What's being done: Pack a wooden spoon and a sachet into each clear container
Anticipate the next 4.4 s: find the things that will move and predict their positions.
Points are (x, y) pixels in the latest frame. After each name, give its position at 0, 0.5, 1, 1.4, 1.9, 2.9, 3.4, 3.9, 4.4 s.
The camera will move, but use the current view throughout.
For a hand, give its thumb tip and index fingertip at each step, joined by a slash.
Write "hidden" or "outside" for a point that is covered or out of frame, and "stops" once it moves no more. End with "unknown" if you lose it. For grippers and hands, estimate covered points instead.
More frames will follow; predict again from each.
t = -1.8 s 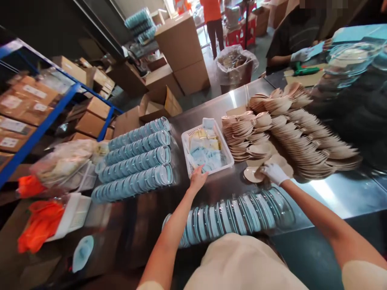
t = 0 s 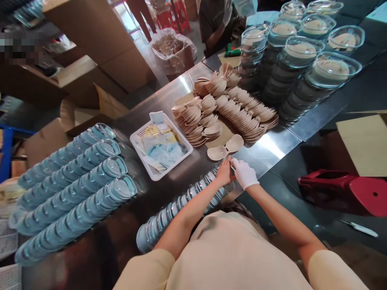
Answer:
row of clear plastic containers: (184, 205) (189, 199) (189, 199) (189, 199) (189, 199) (188, 201) stops
beige scoop-shaped piece: (226, 148) (226, 147) (229, 150) (232, 153) (211, 219) (239, 179) hidden hidden hidden
small white sachet: hidden hidden (162, 156) (164, 172) (209, 185) hidden hidden hidden hidden
left hand: (238, 176)/(232, 156) (219, 156)/(215, 150) (173, 152)/(172, 153) (178, 168)/(180, 168) (205, 187)/(210, 187) (226, 181)/(228, 178) (225, 180)/(226, 182) (228, 180)/(229, 172) (234, 186)/(232, 168)
right hand: (237, 168)/(234, 160) (238, 152)/(237, 146) unknown

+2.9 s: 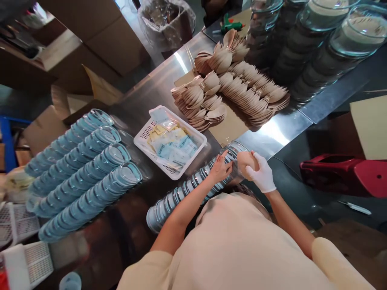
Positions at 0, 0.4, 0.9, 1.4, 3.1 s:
row of clear plastic containers: (195, 185) (194, 185) (194, 184) (188, 182) (196, 194)
stack of beige scoop-shaped pieces: hidden hidden hidden (221, 105) (228, 124)
left hand: (232, 166)/(234, 163) (231, 165)/(232, 167) (234, 165)/(235, 157) (240, 170)/(238, 153) (237, 135)/(237, 121)
right hand: (248, 166)/(251, 152) (234, 163)/(230, 153) (240, 161)/(246, 153) (226, 106)/(218, 97) (227, 53)/(226, 50)

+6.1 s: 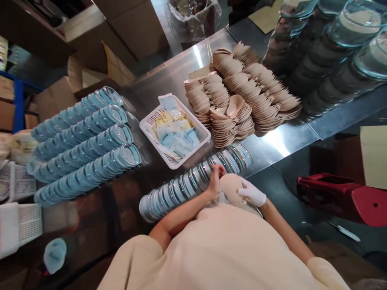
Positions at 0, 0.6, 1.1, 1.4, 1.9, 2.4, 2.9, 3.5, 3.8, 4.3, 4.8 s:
row of clear plastic containers: (195, 182) (196, 180) (185, 181) (188, 178) (188, 178) (188, 178) (188, 178) (189, 180) (189, 180) stops
beige scoop-shaped piece: hidden hidden hidden (229, 107) (229, 111) (229, 149) (227, 159) (234, 177) (229, 182) hidden hidden
small white sachet: hidden hidden hidden hidden hidden (174, 138) (217, 168) (231, 189) (221, 192) hidden hidden
left hand: (211, 163)/(224, 168) (218, 174)/(216, 156) (219, 174)/(216, 155) (213, 159)/(210, 150) (194, 137)/(191, 135) (181, 135)/(182, 136) (214, 156)/(216, 154) (212, 180)/(209, 175) stops
right hand: (236, 187)/(231, 175) (219, 168)/(214, 159) (229, 151)/(224, 149) (223, 118)/(223, 116) (225, 123)/(226, 121) (233, 154)/(232, 153) (236, 162)/(232, 155) (238, 171)/(228, 168) (230, 181)/(236, 171) (211, 178)/(208, 169) (216, 177)/(216, 171)

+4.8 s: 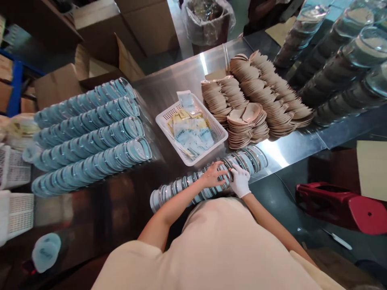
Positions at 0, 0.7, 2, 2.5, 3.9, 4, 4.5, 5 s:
beige scoop-shaped piece: hidden (255, 121) (220, 174) (229, 211) hidden hidden hidden hidden
beige scoop-shaped piece: hidden hidden hidden hidden hidden hidden (247, 114) (233, 152)
left hand: (225, 180)/(226, 174) (209, 138)/(201, 137) unknown
right hand: (231, 178)/(231, 172) (257, 128)/(254, 128) (223, 167)/(223, 160) (233, 221)/(225, 201) (220, 184)/(221, 180) (220, 182)/(220, 180) (232, 121)/(238, 126) (240, 169)/(240, 166)

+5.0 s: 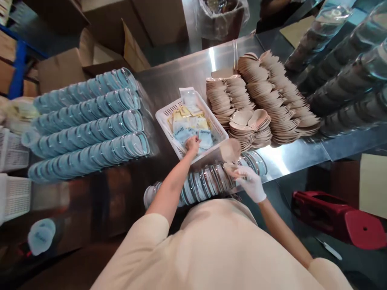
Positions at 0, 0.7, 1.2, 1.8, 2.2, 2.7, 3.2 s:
beige scoop-shaped piece: (231, 158) (227, 169) hidden hidden hidden hidden hidden
small white sachet: hidden hidden hidden hidden hidden (195, 147) (220, 171)
left hand: (200, 141)/(199, 141) (216, 166)/(218, 159) (195, 197)/(198, 173) (197, 185)/(199, 172) (209, 139)/(200, 134) (195, 140)/(199, 143) (223, 180)/(220, 171)
right hand: (237, 176)/(237, 174) (227, 173)/(229, 167) (200, 187)/(202, 176) (203, 184)/(202, 177) (236, 150)/(234, 148) unknown

